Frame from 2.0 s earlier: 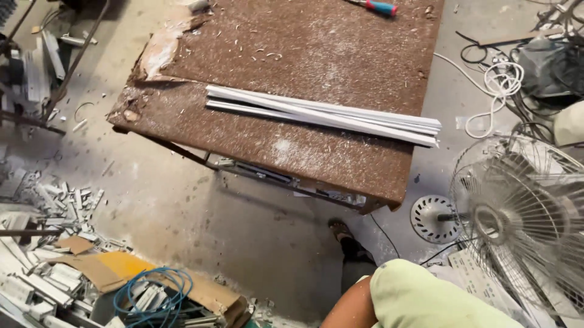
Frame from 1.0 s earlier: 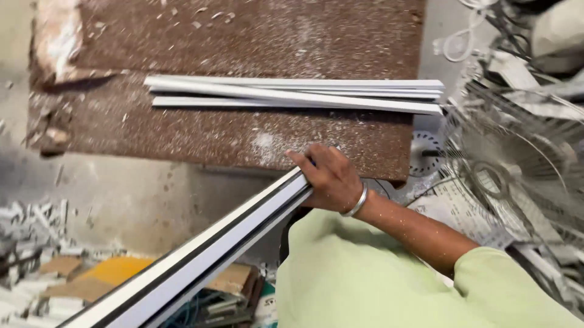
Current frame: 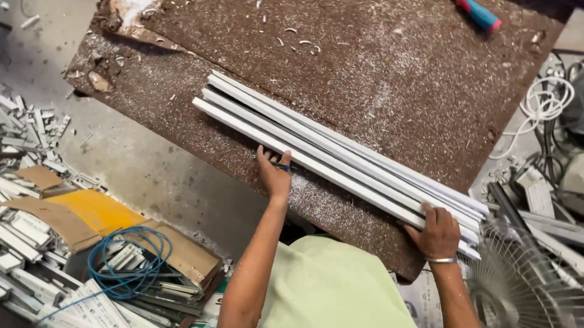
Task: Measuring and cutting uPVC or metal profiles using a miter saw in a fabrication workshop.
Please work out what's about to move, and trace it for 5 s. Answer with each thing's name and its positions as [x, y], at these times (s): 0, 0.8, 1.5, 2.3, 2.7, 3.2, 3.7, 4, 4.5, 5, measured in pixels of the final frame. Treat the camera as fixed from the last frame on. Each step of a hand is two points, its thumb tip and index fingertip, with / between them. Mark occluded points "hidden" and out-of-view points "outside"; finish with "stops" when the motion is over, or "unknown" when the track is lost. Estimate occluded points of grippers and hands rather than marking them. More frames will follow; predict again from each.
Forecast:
bundle of white uPVC profiles: [333, 170] [325, 162] [176, 253] hidden hidden hidden hidden hidden hidden hidden
blue pen: [280, 166] [288, 148] outside outside outside outside outside outside outside outside
left hand: [290, 152]/[261, 145] [296, 135]/[270, 126] outside outside outside outside outside outside outside outside
right hand: [405, 226]/[424, 205] [388, 208]/[415, 184] [172, 294]/[165, 288] outside outside outside outside outside outside/[57, 320] outside/[22, 323]

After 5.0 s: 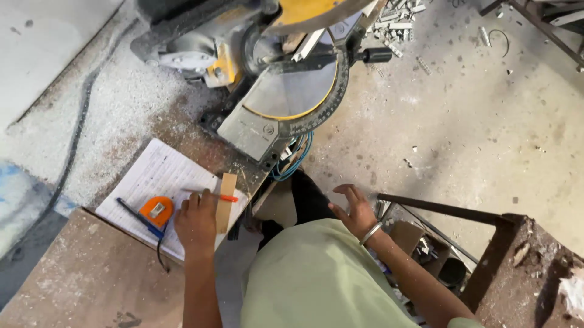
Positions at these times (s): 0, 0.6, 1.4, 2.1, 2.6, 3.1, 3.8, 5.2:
pen with orange cap: [211, 195] [218, 211] [196, 204] [145, 210] outside [216, 293] [242, 218] [232, 196]
orange tape measure: [157, 211] [157, 211] [157, 211] [159, 212] outside [233, 267] [314, 136] [301, 81]
long thin white uPVC strip: [310, 43] [310, 43] [323, 39] [299, 82] [267, 122] [258, 135] [258, 135] [252, 167]
left hand: [208, 203]/[206, 190] [229, 203]/[217, 199] [208, 199]/[194, 201] [166, 214]/[137, 207] outside [243, 276]/[202, 283] [256, 203]/[247, 202] [243, 187]/[229, 193]
right hand: [331, 205]/[337, 190] [335, 74]/[330, 63] [315, 67]/[315, 56] [263, 156]/[252, 152] [215, 243]/[199, 242] [230, 256]/[211, 240] [306, 149]/[294, 139] [292, 96]/[289, 90]

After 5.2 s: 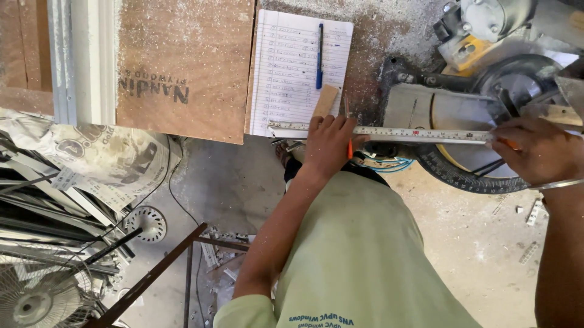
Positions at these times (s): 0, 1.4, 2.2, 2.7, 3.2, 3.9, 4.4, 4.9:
pen with orange cap: [349, 129] [156, 108] [151, 113] [164, 116] [262, 118] [233, 127] [238, 125] [254, 116]
orange tape measure: [511, 142] [517, 151] [472, 156] [449, 149] [444, 140] [439, 146] [440, 148] [439, 142]
long thin white uPVC strip: [392, 136] [326, 116] [282, 119] [256, 108] [270, 104] [306, 115] [326, 117] [337, 109]
left hand: [367, 137]/[352, 125] [172, 99]/[173, 94] [144, 98]/[144, 89] [175, 107]/[172, 101] [266, 123]/[271, 112] [238, 138]/[241, 135] [250, 136]/[247, 130] [273, 134]/[260, 125]
right hand: [491, 141]/[497, 134] [496, 150]/[506, 140] [461, 150]/[466, 144] [436, 146]/[442, 135] [427, 140]/[434, 130] [424, 145]/[434, 133] [432, 144]/[440, 136] [435, 139]/[438, 137]

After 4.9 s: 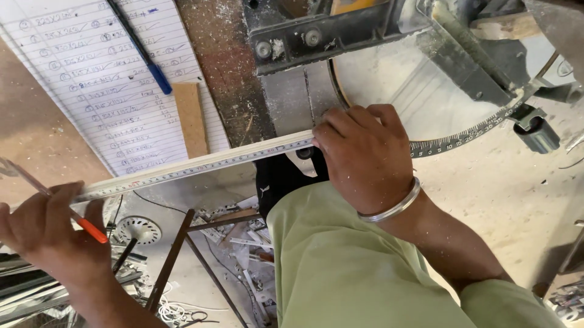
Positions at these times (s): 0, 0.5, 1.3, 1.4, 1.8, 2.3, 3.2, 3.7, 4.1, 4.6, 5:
pen with orange cap: [57, 201] [266, 215] [279, 208] [280, 209] [283, 209] [283, 209] [286, 208] [285, 206] [242, 212] [144, 304] [197, 308]
orange tape measure: [328, 140] [325, 139] [322, 138] [322, 138] [322, 137] [320, 138] [321, 136] [322, 136] [321, 131] [337, 177] [262, 199]
long thin white uPVC strip: [137, 178] [141, 173] [130, 174] [129, 174] [128, 173] [125, 174] [123, 173] [122, 173] [107, 173] [53, 182] [53, 182]
left hand: [106, 206]/[83, 200] [289, 196]/[285, 182] [296, 153]/[296, 156] [296, 153]/[295, 157] [298, 150]/[294, 156] [298, 149]/[294, 154] [298, 150]/[297, 153] [301, 150]/[297, 151] [274, 170]/[263, 169] [117, 291]/[126, 241] [236, 274]/[203, 246]
right hand: [318, 142]/[321, 139] [314, 135]/[313, 131] [312, 136]/[312, 129] [312, 137]/[313, 129] [313, 137]/[313, 131] [312, 136]/[313, 131] [315, 135]/[313, 129] [315, 134]/[315, 127] [313, 131]/[317, 128] [310, 207]/[318, 194] [234, 217]/[233, 182]

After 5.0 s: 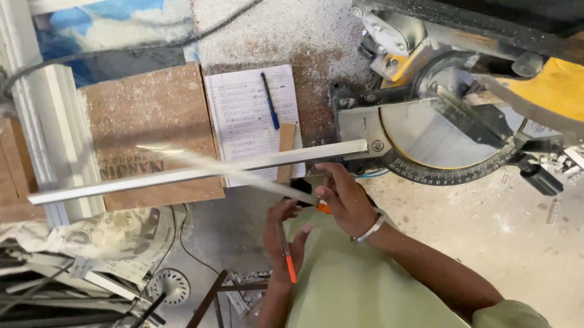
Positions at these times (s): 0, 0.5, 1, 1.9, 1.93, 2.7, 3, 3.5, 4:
pen with orange cap: [286, 248] [242, 190] [275, 162] [332, 153] stops
orange tape measure: [326, 202] [251, 168] [233, 132] stops
long thin white uPVC strip: [199, 171] [211, 172] [246, 166] [248, 169] stops
left hand: [315, 225]/[296, 205] [276, 176]/[259, 145] [306, 148]/[313, 146] [360, 153]/[360, 149] [360, 153]/[360, 149] [362, 150]/[363, 145] stops
right hand: [317, 189]/[318, 170] [339, 164]/[340, 147] [360, 157]/[368, 143] stops

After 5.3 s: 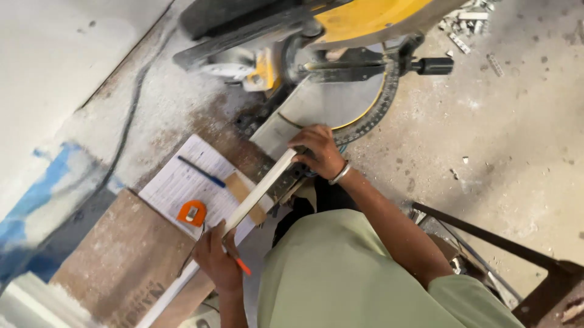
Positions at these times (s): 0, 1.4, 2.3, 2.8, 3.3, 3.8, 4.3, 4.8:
right hand: [292, 161]/[291, 144] [389, 205]/[384, 199] [417, 240]/[413, 232] [465, 180]/[463, 174] [472, 157]/[469, 156] [531, 63]/[526, 63] [559, 18]/[554, 21] outside

